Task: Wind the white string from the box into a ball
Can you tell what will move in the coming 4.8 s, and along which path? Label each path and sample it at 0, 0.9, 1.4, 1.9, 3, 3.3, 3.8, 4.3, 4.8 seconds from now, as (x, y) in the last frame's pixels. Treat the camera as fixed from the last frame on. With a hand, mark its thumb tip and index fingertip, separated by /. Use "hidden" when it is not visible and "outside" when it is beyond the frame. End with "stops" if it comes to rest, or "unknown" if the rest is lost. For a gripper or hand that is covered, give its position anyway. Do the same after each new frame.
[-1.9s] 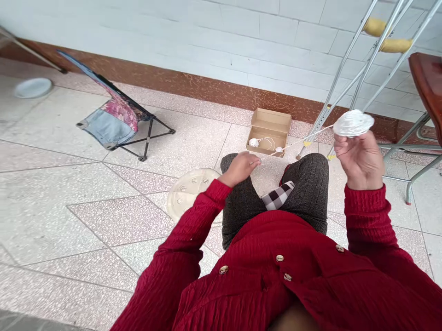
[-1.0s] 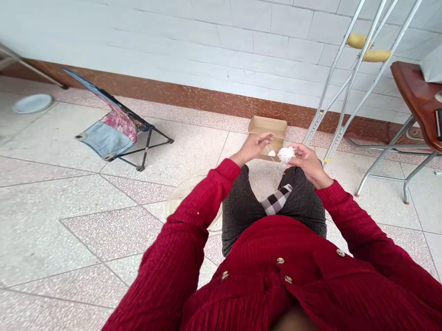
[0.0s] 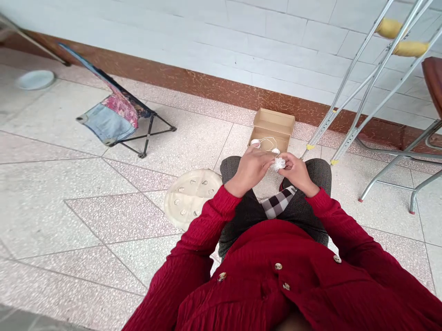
large white string ball: (279, 164) (278, 182) (290, 155) (290, 169) (310, 176) (330, 159) (293, 167) (308, 150) (335, 133)
left hand: (274, 161)/(275, 165) (275, 176)/(273, 182) (282, 188)/(276, 197) (279, 181)/(275, 193) (261, 159)/(264, 159) (269, 162)/(272, 162) (293, 171)/(297, 162) (278, 179)/(276, 188) (268, 173)/(270, 180)
right hand: (278, 170)/(277, 159) (280, 188)/(279, 178) (289, 162)/(296, 152) (290, 172)/(289, 165) (309, 179)/(301, 166) (329, 158)/(323, 149) (293, 172)/(292, 162) (308, 155)/(310, 150) (333, 139)/(334, 130)

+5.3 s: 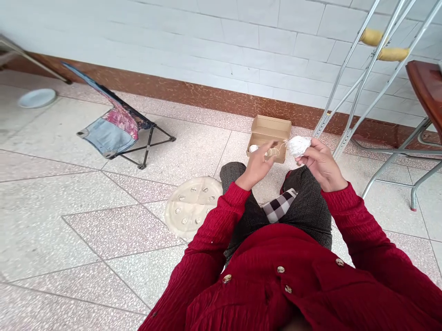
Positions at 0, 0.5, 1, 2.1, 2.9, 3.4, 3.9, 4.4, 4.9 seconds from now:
large white string ball: (299, 146) (300, 142) (284, 179) (280, 176) (281, 192) (282, 188) (297, 175) (280, 196) (295, 165)
left hand: (277, 155)/(278, 141) (288, 182)/(285, 194) (277, 168)/(276, 173) (276, 163)/(273, 172) (277, 178)/(272, 188) (279, 187)/(277, 193) (284, 190)/(280, 199) (277, 185)/(276, 190) (282, 189)/(280, 201)
right hand: (297, 152)/(299, 142) (298, 147)/(304, 138) (285, 184)/(280, 171) (281, 183)/(280, 171) (285, 199)/(279, 186) (285, 192)/(283, 182) (301, 180)/(294, 164) (281, 201)/(277, 191) (296, 169)/(295, 164)

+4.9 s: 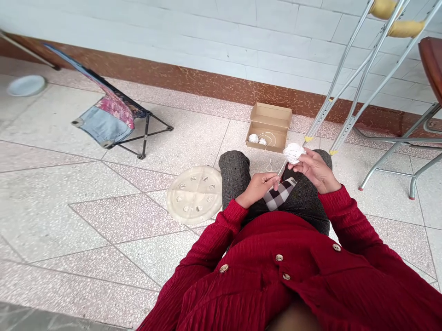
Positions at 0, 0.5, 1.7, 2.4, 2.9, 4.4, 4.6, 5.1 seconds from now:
large white string ball: (294, 153) (301, 138) (281, 171) (311, 154) (315, 150) (339, 138) (355, 136) (376, 125)
left hand: (280, 177)/(278, 189) (276, 175)/(272, 188) (277, 171)/(274, 180) (264, 156)/(266, 150) (287, 163)/(289, 161) (256, 148)/(259, 149) (242, 136)/(244, 134) (229, 131)/(228, 119)
right hand: (294, 156)/(294, 152) (301, 142)/(298, 135) (283, 176)/(280, 167) (310, 159)/(305, 146) (316, 151)/(304, 143) (340, 144)/(335, 130) (356, 144)/(352, 127) (376, 135)/(376, 120)

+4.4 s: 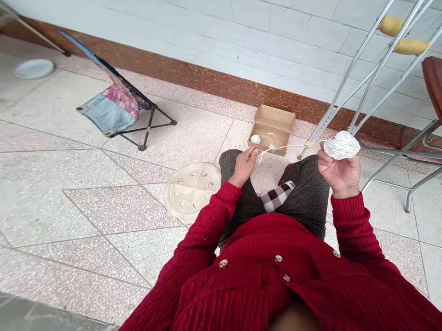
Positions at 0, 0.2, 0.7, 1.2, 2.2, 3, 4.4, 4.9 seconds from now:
large white string ball: (342, 145) (357, 144) (377, 136) (431, 119) (304, 124) (295, 142) (280, 187) (299, 168)
left hand: (259, 149)/(262, 150) (246, 136)/(249, 135) (235, 130)/(234, 119) (217, 124)/(216, 127) (276, 167)/(270, 178) (283, 165)/(277, 177) (281, 176)/(278, 184) (275, 160)/(270, 171)
right hand: (343, 151)/(338, 138) (358, 152)/(355, 135) (377, 145)/(378, 131) (439, 130)/outside (301, 130)/(306, 122) (294, 146)/(296, 143) (284, 191)/(278, 185) (303, 174)/(292, 160)

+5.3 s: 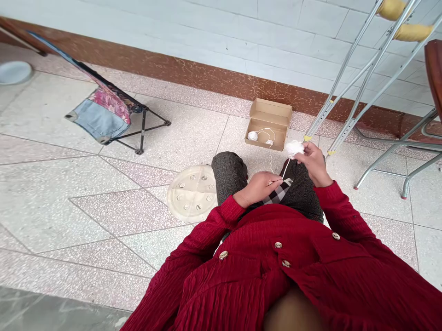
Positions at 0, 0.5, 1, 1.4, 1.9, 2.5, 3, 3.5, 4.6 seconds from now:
large white string ball: (294, 149) (289, 175) (289, 145) (274, 173) (293, 162) (275, 184) (298, 150) (279, 179) (298, 149)
left hand: (283, 182)/(276, 192) (276, 170)/(272, 179) (276, 177)/(272, 188) (268, 159)/(262, 170) (276, 179)/(271, 190) (272, 172)/(268, 180) (280, 184)/(274, 194) (272, 184)/(266, 190) (281, 182)/(274, 193)
right hand: (295, 154)/(299, 148) (291, 182)/(287, 171) (289, 153)/(294, 143) (275, 179)/(275, 172) (295, 169)/(292, 153) (277, 191)/(272, 177) (295, 157)/(300, 147) (280, 184)/(276, 174) (296, 157)/(302, 145)

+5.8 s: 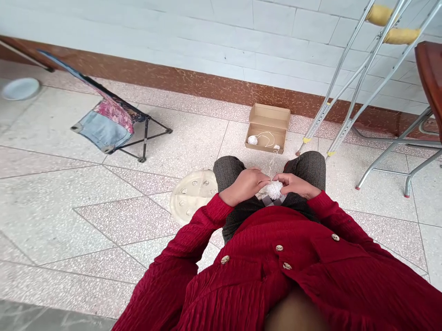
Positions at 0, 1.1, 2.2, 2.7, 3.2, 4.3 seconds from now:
large white string ball: (274, 189) (293, 156) (277, 176) (281, 188) (289, 165) (295, 153)
left hand: (271, 182)/(268, 189) (282, 187)/(276, 196) (274, 183)/(270, 189) (273, 177)/(274, 180) (275, 179)/(271, 187) (280, 186)/(278, 192)
right hand: (279, 195)/(273, 185) (291, 164)/(296, 156) (276, 182)/(276, 171) (288, 194)/(275, 182) (290, 167)/(289, 163) (291, 160)/(298, 151)

